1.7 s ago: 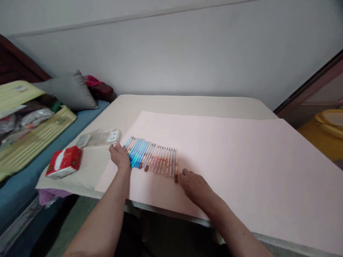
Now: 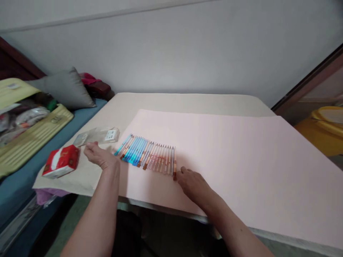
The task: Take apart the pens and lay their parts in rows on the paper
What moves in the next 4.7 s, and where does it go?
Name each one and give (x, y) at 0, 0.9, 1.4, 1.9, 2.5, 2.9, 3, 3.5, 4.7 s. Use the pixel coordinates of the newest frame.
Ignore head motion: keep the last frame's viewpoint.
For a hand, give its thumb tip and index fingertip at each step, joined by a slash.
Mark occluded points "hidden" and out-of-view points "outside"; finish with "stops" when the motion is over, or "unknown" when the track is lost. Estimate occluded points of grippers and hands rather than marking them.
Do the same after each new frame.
peach pen with brown end: (175, 163) (175, 163) (175, 163) (175, 163) (174, 162) (177, 161) (177, 160) (181, 156) (186, 161)
right hand: (182, 177)/(178, 178) (181, 177)/(178, 178) (182, 178)/(177, 178) (182, 177)/(177, 177) (170, 179)/(177, 172) (180, 173)/(180, 170) (183, 172)/(183, 171) (188, 166)/(188, 170) (190, 161)/(184, 167)

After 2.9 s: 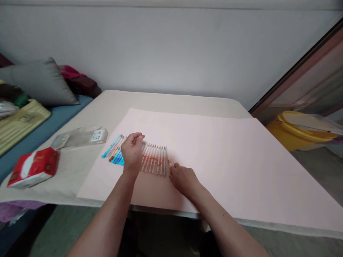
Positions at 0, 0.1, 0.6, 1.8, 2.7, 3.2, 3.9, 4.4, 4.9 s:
peach pen with brown end: (169, 161) (170, 160) (174, 156) (180, 161) (180, 164) (178, 155) (180, 159) (175, 153) (176, 152)
left hand: (141, 136)/(142, 134) (142, 137)/(143, 135) (160, 144)/(157, 139) (172, 144)/(177, 140) (176, 153)/(179, 152) (175, 147)/(178, 147) (175, 149)/(179, 151) (174, 148)/(177, 148) (174, 148)/(176, 147)
right hand: (173, 173)/(172, 170) (176, 171)/(175, 171) (180, 166)/(180, 170) (184, 160)/(178, 167) (181, 164)/(179, 170) (183, 159)/(182, 167) (183, 158)/(179, 167) (179, 160)/(178, 169) (180, 160)/(180, 169)

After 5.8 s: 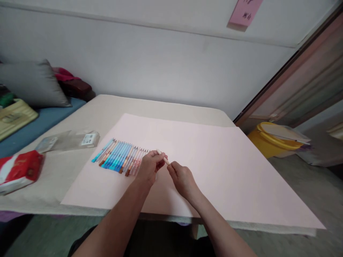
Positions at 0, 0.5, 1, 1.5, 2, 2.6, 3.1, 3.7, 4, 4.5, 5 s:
peach pen with brown end: (165, 160) (165, 160) (160, 157) (166, 160) (168, 163) (156, 153) stops
left hand: (165, 153)/(164, 154) (163, 152)/(160, 154) (156, 151)/(156, 152) (161, 154)/(160, 155) (166, 158)/(164, 160) (153, 150)/(152, 151) (153, 149)/(152, 150) (162, 152)/(159, 153) (158, 150)/(155, 153) stops
right hand: (170, 166)/(172, 174) (171, 166)/(173, 173) (173, 167)/(174, 174) (178, 160)/(177, 165) (175, 170)/(174, 168) (180, 169)/(182, 169) (181, 169)/(183, 170) (178, 169)/(179, 169) (179, 164)/(180, 168) (181, 160)/(178, 160) (185, 162)/(184, 166)

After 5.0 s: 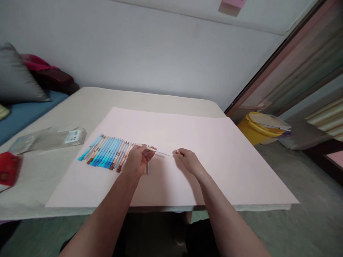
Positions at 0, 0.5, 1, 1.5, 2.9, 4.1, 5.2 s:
peach pen with brown end: (150, 148) (150, 149) (152, 150) (152, 149) (165, 158) (178, 163) (175, 164)
thin white pen refill: (163, 153) (163, 155) (165, 157) (166, 155) (172, 150) (178, 158) (175, 161)
left hand: (147, 145)/(147, 146) (149, 144)/(146, 146) (152, 146)/(149, 147) (151, 146)/(148, 148) (165, 157)/(163, 157) (178, 164)/(174, 160) unknown
right hand: (177, 154)/(177, 158) (178, 156)/(176, 157) (173, 154)/(169, 158) (173, 158)/(172, 163) (178, 156)/(178, 160) (187, 160)/(182, 160) (182, 162)/(178, 161)

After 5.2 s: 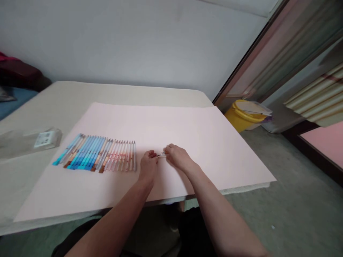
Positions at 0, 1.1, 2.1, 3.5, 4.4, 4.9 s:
thin white pen refill: (162, 155) (161, 157) (161, 152) (170, 112) stops
right hand: (169, 155)/(166, 155) (168, 156)/(164, 153) (166, 153)/(164, 152) (172, 114)/(173, 114) stops

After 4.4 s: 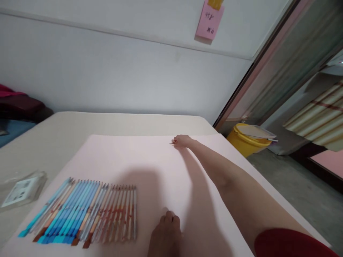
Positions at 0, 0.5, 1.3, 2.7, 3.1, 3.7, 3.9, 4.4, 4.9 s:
pale grey pen: (135, 212) (135, 212) (135, 212) (135, 212) (140, 212) (159, 210) (162, 221) (151, 234) (152, 231)
left hand: (177, 231)/(179, 221) (177, 230)/(179, 222) (155, 241)/(155, 237) (131, 213)/(125, 215) (143, 215)/(136, 216) (158, 213)/(154, 220) (162, 222)/(159, 228) (150, 210)/(151, 205) (149, 211)/(152, 202)
right hand: (175, 145)/(176, 144) (175, 144)/(175, 144) (160, 211)/(157, 207) unknown

